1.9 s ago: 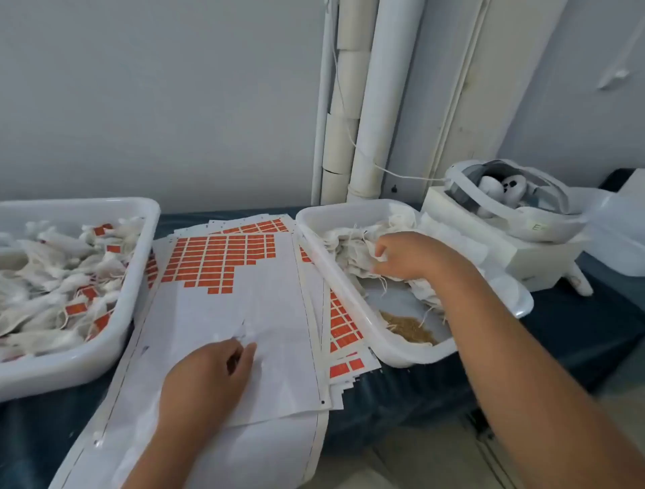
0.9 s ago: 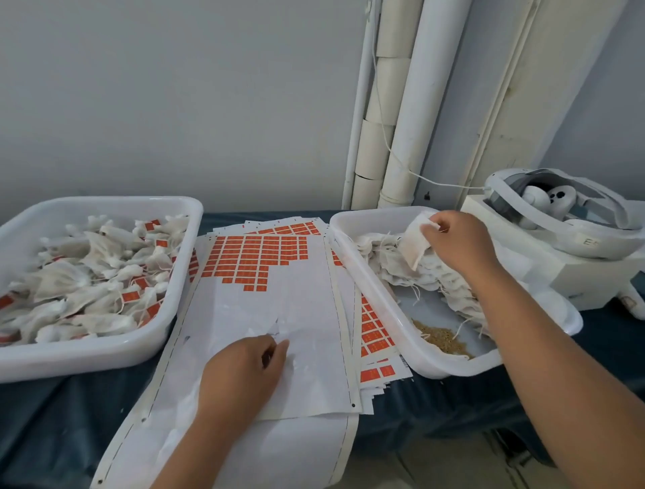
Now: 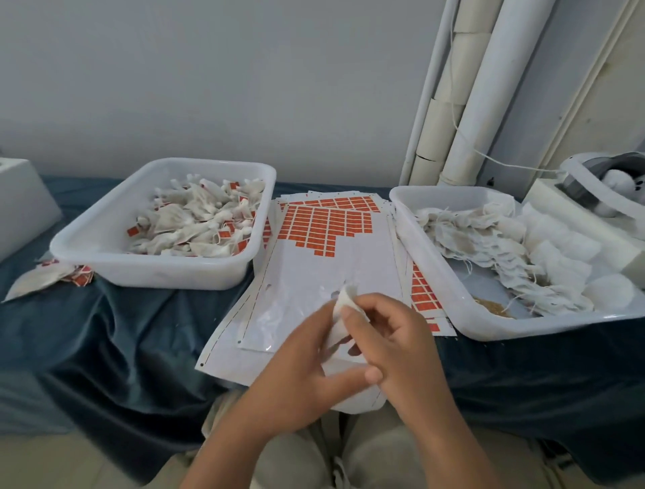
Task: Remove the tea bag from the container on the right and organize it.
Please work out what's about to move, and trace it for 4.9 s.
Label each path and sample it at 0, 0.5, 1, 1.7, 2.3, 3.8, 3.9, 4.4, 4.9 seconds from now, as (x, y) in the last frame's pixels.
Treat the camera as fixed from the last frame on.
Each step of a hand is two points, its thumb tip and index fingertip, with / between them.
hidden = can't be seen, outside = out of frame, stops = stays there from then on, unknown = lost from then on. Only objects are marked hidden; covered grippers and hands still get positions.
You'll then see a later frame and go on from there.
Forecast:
white cloth tea bag with string: (341, 318) (325, 337) (316, 357) (325, 373) (334, 389) hidden hidden (328, 379) (319, 383)
left hand: (378, 358)/(371, 306) (321, 319)/(353, 321) (338, 329)/(346, 340) (347, 338)/(331, 370) (358, 356)/(370, 369) (339, 347)/(335, 384) (343, 359)/(324, 386) (366, 378)/(338, 391) (354, 353)/(357, 381)
right hand: (345, 307)/(339, 311) (345, 303)/(335, 301) (347, 321)/(355, 354) (396, 291)/(417, 321) (402, 265)/(398, 297) (346, 352)/(353, 364) (343, 357)/(352, 361) (348, 332)/(343, 342) (353, 339)/(348, 336)

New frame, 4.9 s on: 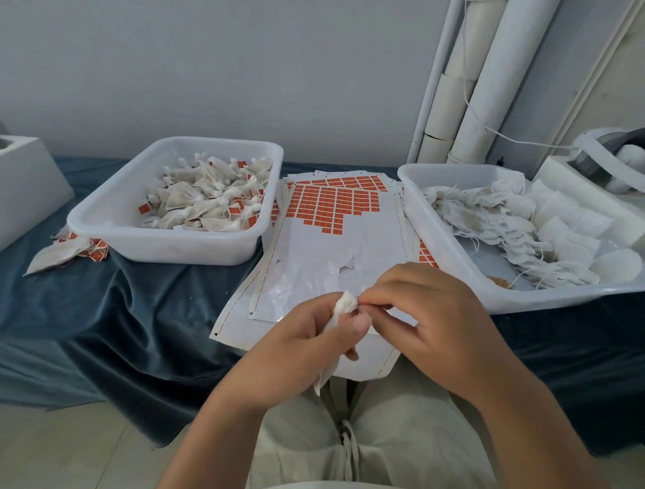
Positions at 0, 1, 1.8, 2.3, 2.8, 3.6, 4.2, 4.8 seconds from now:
white cloth tea bag with string: (333, 341) (329, 344) (334, 345) (343, 337) (338, 332) (329, 332) (349, 352) (466, 333)
left hand: (367, 312)/(370, 337) (353, 283)/(345, 324) (354, 284)/(355, 328) (345, 287)/(358, 294) (347, 284)/(353, 305) (340, 284)/(346, 303) (362, 298)/(361, 327) (359, 328)/(371, 321)
right hand: (365, 301)/(360, 300) (360, 303)/(360, 312) (368, 305)/(374, 318) (365, 311)/(359, 326) (380, 276)/(379, 281) (351, 302)/(351, 319) (385, 306)/(403, 336) (488, 271)/(488, 300)

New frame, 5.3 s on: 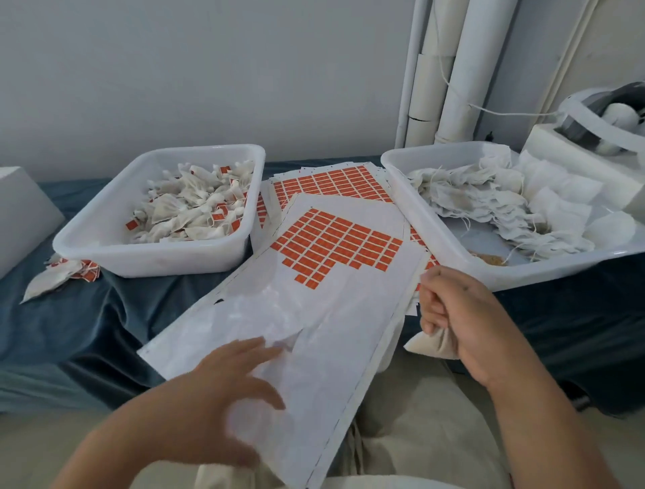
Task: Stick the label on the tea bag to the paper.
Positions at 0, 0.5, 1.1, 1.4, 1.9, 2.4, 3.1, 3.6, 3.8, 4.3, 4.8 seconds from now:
white cloth tea bag with string: (433, 343) (382, 387) (361, 372) (359, 370) (363, 381) (337, 358) (366, 369) (394, 365) (388, 370) (363, 370) (344, 366)
white backing sheet partly covered with orange labels: (302, 325) (314, 334) (324, 342) (327, 337) (321, 319) (311, 314) stops
small orange label sticker: hidden hidden hidden (328, 311) (290, 272) (338, 286) (364, 308) (377, 310) (381, 311) (375, 313) (370, 314)
left hand: (267, 461)/(288, 414) (327, 304)/(306, 272) (336, 308)/(337, 305) (328, 308)/(327, 327) (279, 266)/(292, 264) (320, 284)/(347, 282) (349, 297)/(369, 298) (360, 308)/(382, 308) (360, 307)/(382, 308) (350, 301)/(370, 308) (335, 291)/(358, 277)
right hand: (422, 282)/(435, 309) (359, 314)/(379, 349) (349, 285)/(344, 314) (344, 297)/(337, 323) (341, 325)/(331, 345) (339, 319)/(331, 304) (361, 295)/(361, 292) (364, 292)/(370, 297) (362, 292)/(372, 299) (372, 296)/(373, 299) (372, 297)/(372, 294)

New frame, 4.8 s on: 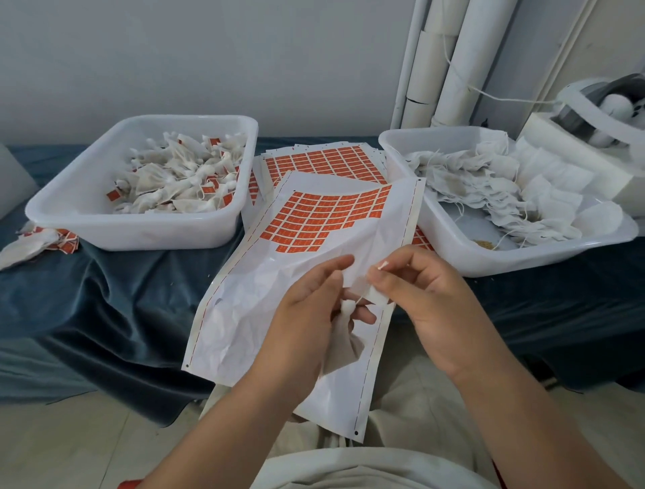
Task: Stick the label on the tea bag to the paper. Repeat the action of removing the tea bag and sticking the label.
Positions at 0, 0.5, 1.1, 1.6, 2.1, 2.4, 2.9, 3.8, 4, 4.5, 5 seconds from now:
white cloth tea bag with string: (342, 343) (333, 347) (329, 350) (309, 334) hidden hidden hidden hidden hidden hidden hidden
white cloth tea bag with string: hidden hidden hidden hidden hidden hidden hidden (348, 229) (341, 267) (348, 286) (338, 292)
small orange label sticker: (370, 291) (371, 296) (357, 292) (347, 290) hidden hidden hidden hidden hidden hidden hidden
left hand: (334, 268)/(357, 255) (370, 276)/(369, 266) (355, 284)/(368, 293) (340, 271)/(350, 286) (164, 136)/(168, 157) (219, 166)/(223, 167) (301, 240)/(310, 249) (356, 257)/(343, 214) (372, 265)/(367, 242) (341, 249)/(350, 274) (372, 274)/(377, 274)
right hand: (374, 274)/(373, 271) (365, 272)/(375, 277) (351, 282)/(359, 300) (355, 283)/(348, 312) (379, 273)/(372, 287) (460, 207)/(459, 213) (431, 183)/(448, 167) (376, 202)/(365, 204) (358, 243)/(343, 242) (381, 251)/(373, 269) (399, 269)/(421, 280)

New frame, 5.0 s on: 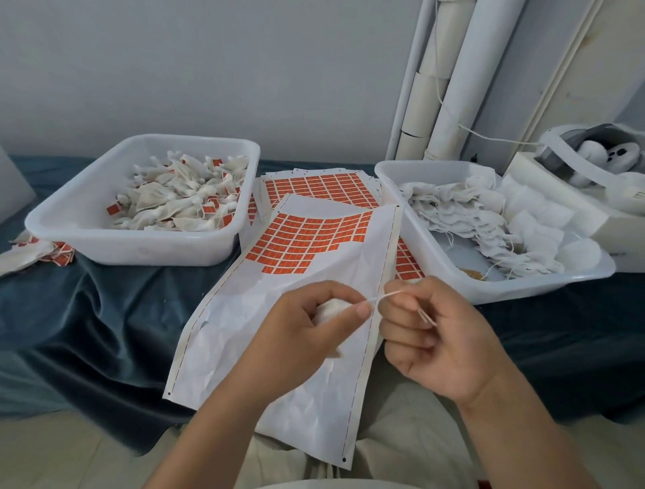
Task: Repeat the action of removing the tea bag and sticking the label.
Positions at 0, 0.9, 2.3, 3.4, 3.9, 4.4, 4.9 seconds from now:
white cloth tea bag with string: (333, 318) (347, 314) (356, 377) (320, 356) (320, 357) (327, 350) (327, 334)
left hand: (366, 301)/(371, 301) (360, 290)/(380, 299) (370, 342)/(358, 373) (346, 305)/(348, 341) (348, 305)/(347, 341) (344, 294)/(353, 334) (350, 288)/(352, 325)
right hand: (392, 297)/(413, 309) (368, 291)/(364, 302) (365, 319)/(361, 325) (364, 317)/(353, 335) (367, 316)/(367, 318) (368, 301)/(362, 309) (374, 325)/(373, 335)

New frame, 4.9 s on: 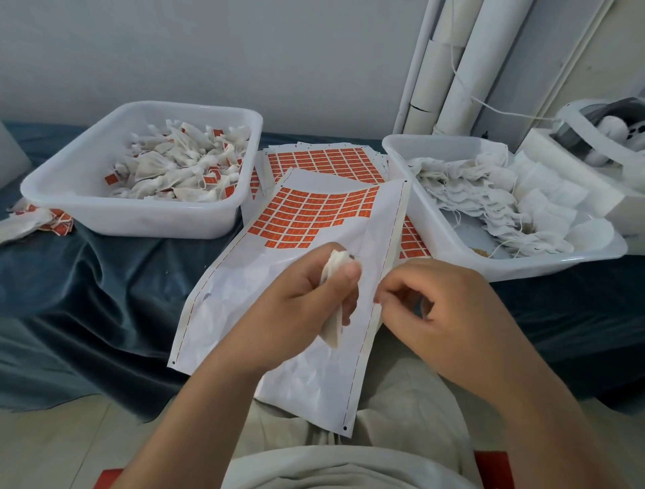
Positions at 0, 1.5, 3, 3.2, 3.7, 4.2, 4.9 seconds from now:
white cloth tea bag with string: (334, 305) (354, 321) (389, 319) (376, 312) (380, 314) (352, 336) (356, 338)
white backing sheet partly covered with orange labels: (294, 290) (294, 290) (294, 290) (294, 290) (303, 294) (304, 316) (308, 318)
left hand: (359, 258)/(360, 296) (344, 251)/(360, 277) (402, 313)/(388, 329) (388, 305)/(379, 323) (321, 253)/(299, 232) (310, 287)/(300, 298) (317, 303)/(314, 293)
right hand: (382, 298)/(380, 308) (380, 286)/(391, 312) (387, 263)/(396, 322) (387, 257)/(402, 313) (383, 259)/(393, 269) (344, 279)/(337, 284) (346, 281)/(339, 292)

